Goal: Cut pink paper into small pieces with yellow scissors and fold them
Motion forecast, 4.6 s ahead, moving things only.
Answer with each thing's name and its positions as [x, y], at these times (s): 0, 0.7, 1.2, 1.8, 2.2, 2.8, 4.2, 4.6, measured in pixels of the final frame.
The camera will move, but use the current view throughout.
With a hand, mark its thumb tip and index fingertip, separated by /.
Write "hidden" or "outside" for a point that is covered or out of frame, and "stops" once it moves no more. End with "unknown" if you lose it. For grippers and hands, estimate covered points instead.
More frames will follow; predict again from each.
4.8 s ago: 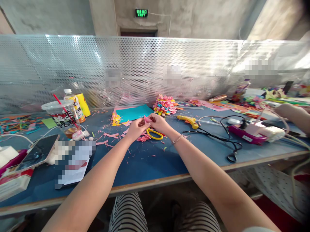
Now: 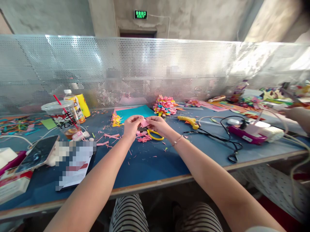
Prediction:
left hand: [144, 117]/[142, 117] [145, 117]/[142, 119] [147, 120]/[144, 121] [141, 116]/[138, 119] [148, 122]/[145, 122] [150, 122]/[147, 123] [146, 120]/[143, 121] [146, 122]/[143, 116]
right hand: [146, 121]/[147, 122] [144, 122]/[146, 124] [145, 122]/[147, 124] [153, 114]/[151, 117] [148, 121]/[149, 123] [147, 121]/[148, 123] [147, 118]/[147, 121] [147, 123]/[148, 120]

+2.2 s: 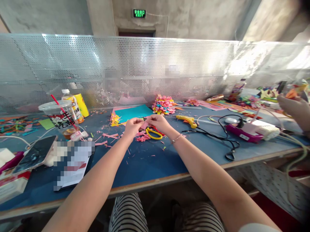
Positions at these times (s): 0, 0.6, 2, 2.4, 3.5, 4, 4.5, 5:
small pink paper piece: [144, 124] [145, 125] [142, 119] [143, 122] [139, 119] [134, 116] [132, 114] [129, 114]
yellow-handled scissors: [151, 132] [151, 132] [151, 132] [151, 132] [150, 130] [150, 120] [147, 123] [147, 123]
left hand: [146, 121]/[144, 122] [148, 121]/[145, 122] [145, 119]/[142, 120] [145, 122]/[141, 116] [139, 119]/[137, 118] [134, 114]/[132, 116] [132, 112]/[131, 114] [132, 112]/[130, 114]
right hand: [146, 121]/[147, 123] [146, 121]/[146, 122] [145, 118]/[146, 121] [146, 122]/[146, 120] [151, 131]/[153, 129] [147, 120]/[147, 122] [145, 124]/[147, 127] [145, 125]/[148, 127]

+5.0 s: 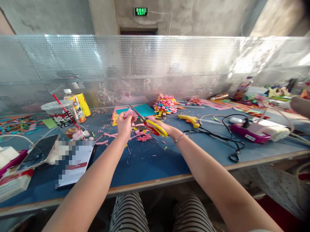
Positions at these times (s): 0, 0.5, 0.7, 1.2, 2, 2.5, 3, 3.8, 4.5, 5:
yellow-handled scissors: [148, 123] [148, 123] [148, 123] [149, 123] [149, 123] [149, 123] [150, 123] [148, 122] [152, 117] [148, 123]
left hand: [133, 111]/[131, 113] [133, 113]/[131, 113] [132, 113]/[131, 113] [133, 112]/[131, 113] [135, 114]/[132, 114] [134, 113]/[133, 113] [135, 113]/[135, 115] [135, 113]/[135, 115] [136, 117]/[132, 114] [130, 114]/[130, 115]
right hand: [146, 124]/[148, 126] [146, 125]/[149, 126] [146, 124]/[150, 127] [145, 125]/[149, 126] [147, 123]/[150, 127] [145, 123]/[150, 125] [147, 124]/[150, 127] [144, 125]/[149, 126] [148, 119]/[153, 118] [145, 125]/[150, 124]

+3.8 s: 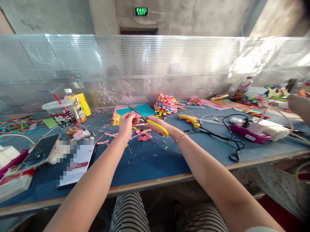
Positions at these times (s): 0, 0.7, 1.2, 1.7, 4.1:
yellow-handled scissors: [149, 122] [152, 117] [149, 123] stops
right hand: [145, 125]/[149, 126] [149, 118]/[153, 118] [146, 125]/[150, 124] [145, 124]/[150, 126] [146, 124]/[151, 127]

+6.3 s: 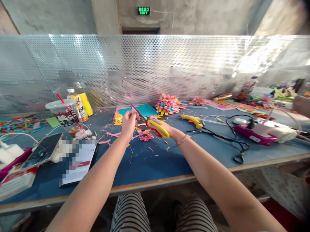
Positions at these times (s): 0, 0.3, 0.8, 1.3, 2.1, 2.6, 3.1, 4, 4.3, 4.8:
small pink paper piece: [134, 111] [133, 112] [133, 112] [135, 113] [137, 115] [137, 115] [139, 117] [147, 119] stops
yellow-handled scissors: [150, 123] [149, 123] [149, 123] [149, 123] [150, 124] [149, 123] [151, 120] [153, 130] stops
left hand: [136, 114]/[135, 115] [135, 114]/[134, 116] [136, 113]/[135, 116] [138, 115]/[136, 117] [139, 116]/[137, 118] [139, 117]/[137, 118] [140, 116]/[139, 118] [147, 118]/[146, 119] [146, 120]/[147, 119] [145, 121]/[146, 118]
right hand: [146, 124]/[150, 127] [145, 124]/[149, 128] [145, 125]/[149, 127] [146, 123]/[149, 128] [146, 124]/[150, 127] [145, 124]/[149, 127] [147, 123]/[151, 124] [147, 121]/[150, 123] [147, 122]/[150, 122] [149, 120]/[152, 118]

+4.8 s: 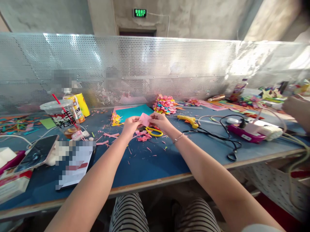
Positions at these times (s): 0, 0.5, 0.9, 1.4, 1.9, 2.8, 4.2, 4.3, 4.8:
right hand: [147, 120]/[149, 119] [149, 119]/[150, 118] [147, 122]/[147, 120] [148, 119]/[146, 119] [147, 120]/[145, 118] [145, 121]/[145, 120] [147, 124]/[147, 122] [148, 124]/[147, 122] [145, 125]/[146, 125]

